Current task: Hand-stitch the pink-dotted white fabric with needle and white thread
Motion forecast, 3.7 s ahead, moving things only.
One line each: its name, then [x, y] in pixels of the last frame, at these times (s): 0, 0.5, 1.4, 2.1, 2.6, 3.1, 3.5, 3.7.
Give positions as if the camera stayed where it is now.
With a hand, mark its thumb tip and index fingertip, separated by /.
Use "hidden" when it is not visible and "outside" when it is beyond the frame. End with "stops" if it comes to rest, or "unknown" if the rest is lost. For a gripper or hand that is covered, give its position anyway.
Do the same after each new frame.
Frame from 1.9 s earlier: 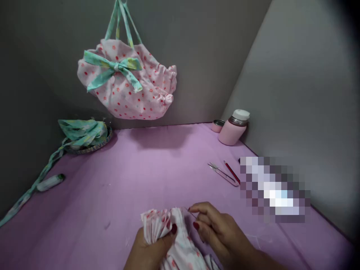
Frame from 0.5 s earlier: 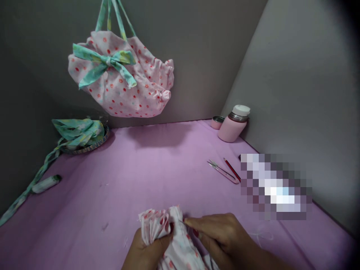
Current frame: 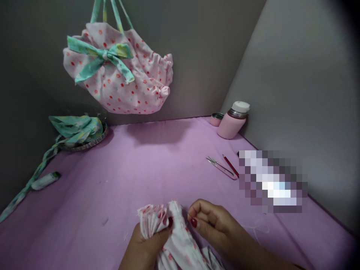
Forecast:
pink-dotted white fabric: [178, 243] [179, 245] [178, 244] outside outside outside outside outside
sewing needle with white thread: [185, 214] [184, 212] [180, 217] [179, 227] [182, 225] stops
left hand: [179, 224]/[177, 219] [177, 223]/[176, 217] [180, 225]/[178, 219] [175, 230]/[175, 226] [171, 229]/[169, 235] [173, 231]/[174, 236] [182, 244]/[182, 242] [186, 250]/[188, 240]
right hand: [190, 220]/[190, 225] [195, 218]/[185, 218] [194, 229]/[181, 235] [195, 236]/[174, 230] [192, 238]/[182, 240] [191, 231]/[184, 239] [193, 227]/[182, 229] [194, 227]/[183, 231]

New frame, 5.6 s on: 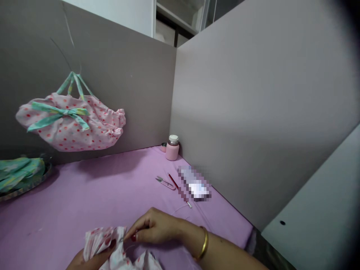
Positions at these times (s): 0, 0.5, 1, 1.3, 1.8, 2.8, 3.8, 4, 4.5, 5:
right hand: [136, 238]/[122, 238] [129, 243]/[118, 247] [126, 247]/[118, 254] [125, 249]/[120, 257] [123, 247]/[118, 253] [126, 246]/[121, 259] [132, 244]/[126, 259] [131, 242]/[122, 255] [130, 243]/[118, 252] [132, 241]/[123, 247]

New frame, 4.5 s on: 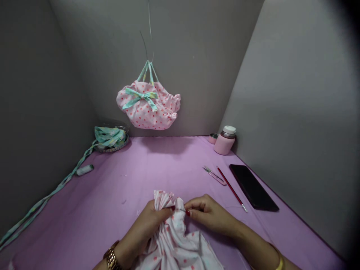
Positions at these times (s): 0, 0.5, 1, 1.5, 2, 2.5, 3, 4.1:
left hand: [178, 213]/[180, 211] [178, 211]/[184, 206] [180, 208]/[184, 204] [181, 209]/[184, 203] [179, 213]/[184, 207] [182, 208]/[178, 208] stops
right hand: [187, 214]/[177, 216] [190, 213]/[182, 214] [189, 210]/[181, 210] [189, 209]/[181, 206] [189, 211]/[179, 209] [187, 211]/[176, 208] [187, 211]/[175, 208] [189, 209]/[180, 209]

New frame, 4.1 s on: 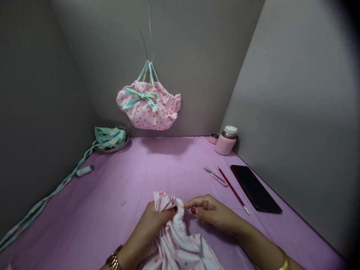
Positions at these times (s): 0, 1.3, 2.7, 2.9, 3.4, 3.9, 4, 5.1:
pink-dotted white fabric: [177, 241] [178, 241] [179, 244] [179, 244] [177, 245] [179, 254] [178, 258] outside
left hand: [180, 211]/[179, 210] [184, 212]/[180, 214] [187, 214]/[190, 212] [188, 216]/[191, 213] [183, 215]/[187, 209] [178, 214]/[179, 212] stops
right hand: [190, 211]/[181, 211] [189, 214]/[179, 214] [189, 214]/[182, 218] [190, 216]/[183, 219] [188, 214]/[184, 215] [187, 213]/[183, 216] [187, 214]/[183, 216] [187, 217]/[181, 218]

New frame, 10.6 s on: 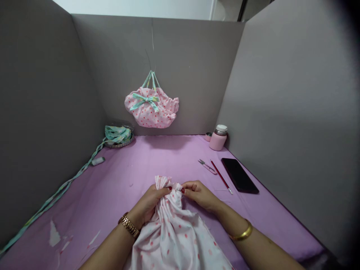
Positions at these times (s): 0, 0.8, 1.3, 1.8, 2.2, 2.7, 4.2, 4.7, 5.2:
left hand: [175, 191]/[177, 188] [176, 193]/[180, 189] [176, 191]/[180, 187] [172, 192]/[174, 191] [169, 194]/[168, 195] [170, 191]/[172, 193] [175, 194]/[179, 190] stops

